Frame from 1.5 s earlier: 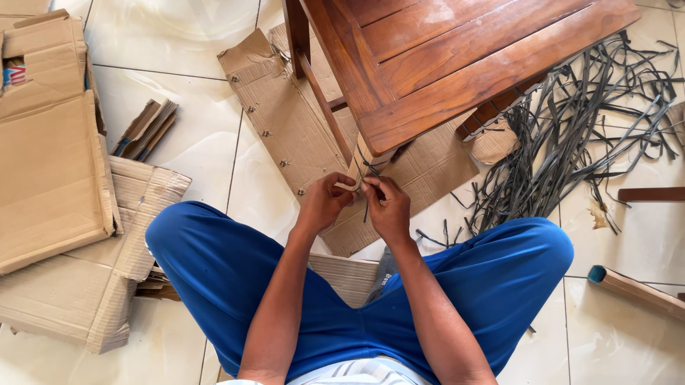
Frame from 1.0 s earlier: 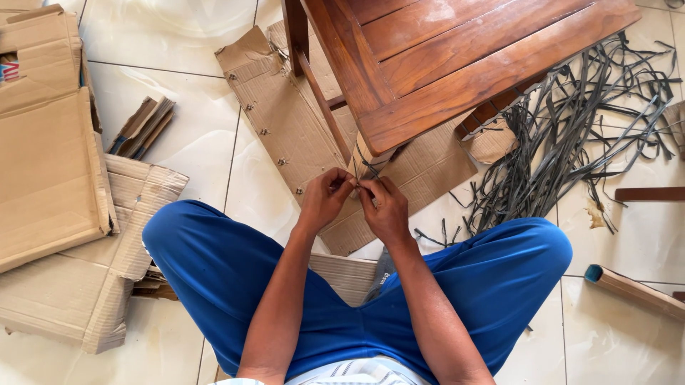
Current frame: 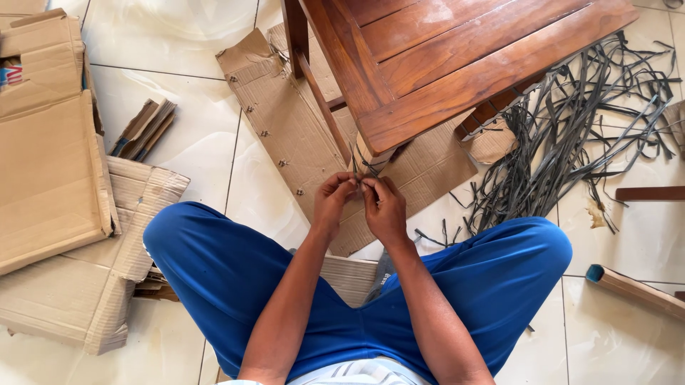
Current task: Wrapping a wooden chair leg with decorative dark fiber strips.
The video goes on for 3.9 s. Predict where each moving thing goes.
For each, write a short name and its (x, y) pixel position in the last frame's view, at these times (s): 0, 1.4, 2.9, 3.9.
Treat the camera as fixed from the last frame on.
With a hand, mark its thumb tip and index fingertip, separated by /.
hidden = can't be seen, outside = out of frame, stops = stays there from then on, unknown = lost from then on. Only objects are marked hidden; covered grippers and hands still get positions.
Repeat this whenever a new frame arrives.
left hand: (355, 181)/(357, 179) (343, 175)/(344, 173) (360, 177)/(361, 179) (357, 181)/(356, 178)
right hand: (364, 185)/(363, 182) (379, 189)/(378, 186) (365, 189)/(363, 186) (364, 188)/(361, 184)

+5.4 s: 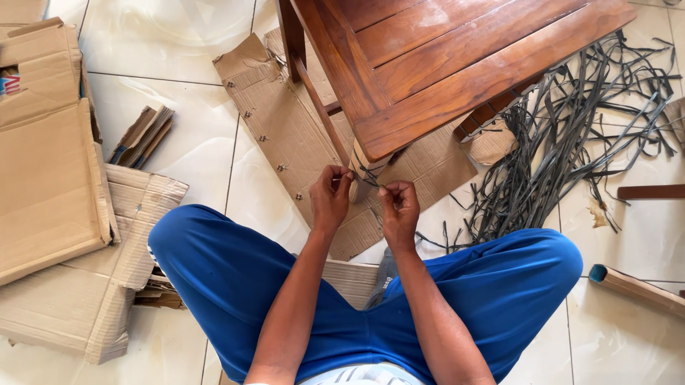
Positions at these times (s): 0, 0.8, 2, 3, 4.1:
dark fiber strip: hidden hidden (427, 215) (385, 187) (361, 165)
left hand: (350, 174)/(349, 174) (379, 215)/(376, 216) (423, 217)/(419, 205) (348, 186)/(348, 190) (340, 158)/(341, 156)
right hand: (380, 188)/(386, 185) (409, 206)/(409, 204) (432, 197)/(424, 193) (417, 173)/(418, 176) (382, 154)/(375, 141)

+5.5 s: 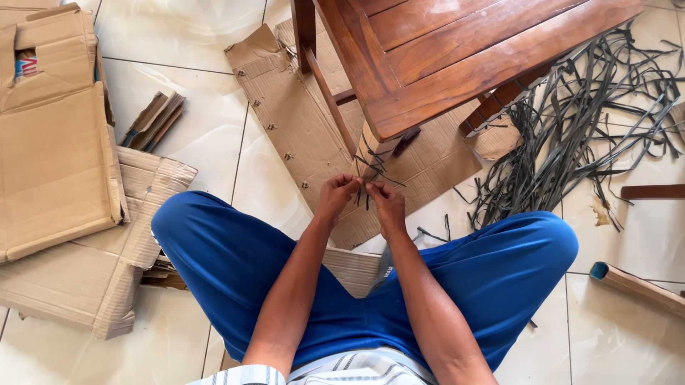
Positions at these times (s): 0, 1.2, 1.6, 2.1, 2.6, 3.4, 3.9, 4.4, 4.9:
dark fiber strip: (363, 186) (362, 184) (362, 183) (360, 179) (361, 175) (360, 173) (364, 177) (368, 172) (362, 182)
left hand: (363, 180)/(359, 182) (366, 191)/(362, 190) (359, 193)/(361, 185) (355, 184)/(354, 182) (353, 169)/(360, 176) (359, 185)/(359, 176) (354, 182)/(355, 178) (350, 173)/(351, 170) (352, 188)/(354, 185)
right hand: (366, 185)/(367, 187) (363, 180)/(363, 177) (366, 182)/(366, 181) (364, 185)/(360, 179) (365, 182)/(365, 180) (364, 183)/(362, 179) (372, 183)/(372, 178) (381, 181)/(383, 179) (367, 185)/(366, 178)

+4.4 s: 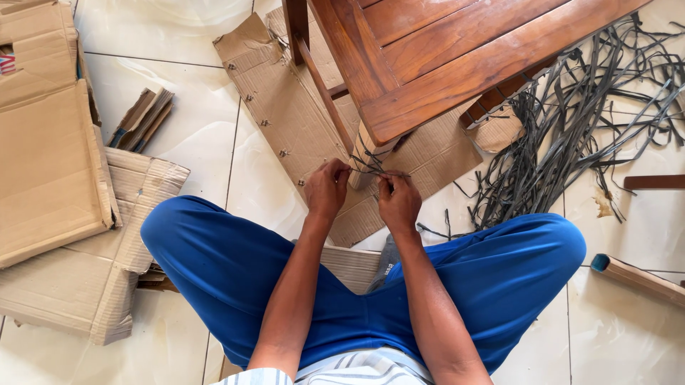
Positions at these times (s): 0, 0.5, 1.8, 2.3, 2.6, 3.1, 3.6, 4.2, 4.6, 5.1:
left hand: (348, 173)/(348, 170) (350, 188)/(352, 186) (357, 176)/(358, 177) (358, 176)/(359, 177) (357, 176)/(359, 176) (357, 175)/(358, 176) (358, 175)/(359, 175) (353, 181)/(357, 175) (355, 182)/(358, 175) (352, 174)/(356, 169)
right hand: (379, 181)/(381, 179) (365, 185)/(364, 178) (364, 179)/(367, 178) (366, 180)/(367, 177) (365, 182)/(363, 177) (367, 180)/(368, 176) (367, 181)/(365, 175) (365, 181)/(360, 178) (363, 182)/(360, 178) (376, 179)/(379, 176)

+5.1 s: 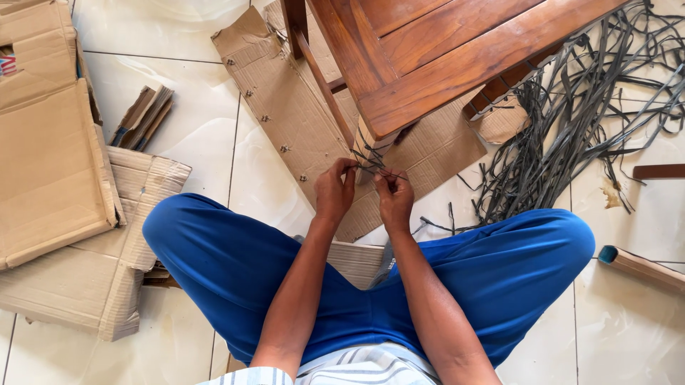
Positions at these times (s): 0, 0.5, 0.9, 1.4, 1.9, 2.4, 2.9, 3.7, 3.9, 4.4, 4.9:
dark fiber strip: hidden hidden hidden hidden hidden (473, 189) (418, 200) (393, 189) (397, 188) stops
left hand: (352, 171)/(355, 166) (355, 172)/(353, 165) (368, 177)/(360, 177) (382, 196)/(375, 197) (408, 221)/(406, 220) (410, 214)/(408, 213) (421, 190)/(419, 189) (373, 182)/(375, 189) (364, 183)/(369, 190) (352, 189)/(354, 192) (359, 202)/(356, 198)
right hand: (376, 176)/(379, 172) (375, 184)/(376, 180) (370, 192)/(371, 186) (388, 205)/(388, 200) (462, 220)/(464, 222) (471, 194)/(470, 191) (419, 201)/(418, 198) (437, 197)/(438, 198) (441, 191)/(446, 192) (448, 160)/(447, 164) (450, 159)/(449, 161)

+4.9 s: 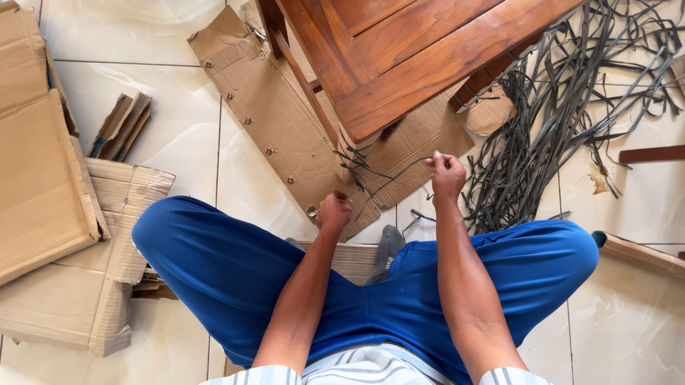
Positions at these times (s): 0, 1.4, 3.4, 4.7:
dark fiber strip: (387, 181) (356, 166) (311, 168) (353, 164)
left hand: (348, 201)/(346, 198) (328, 163)/(329, 162) (313, 175)/(324, 182) (341, 154)/(340, 154)
right hand: (437, 154)/(435, 156) (378, 154)/(378, 153) (300, 197)/(302, 195) (375, 146)/(376, 148)

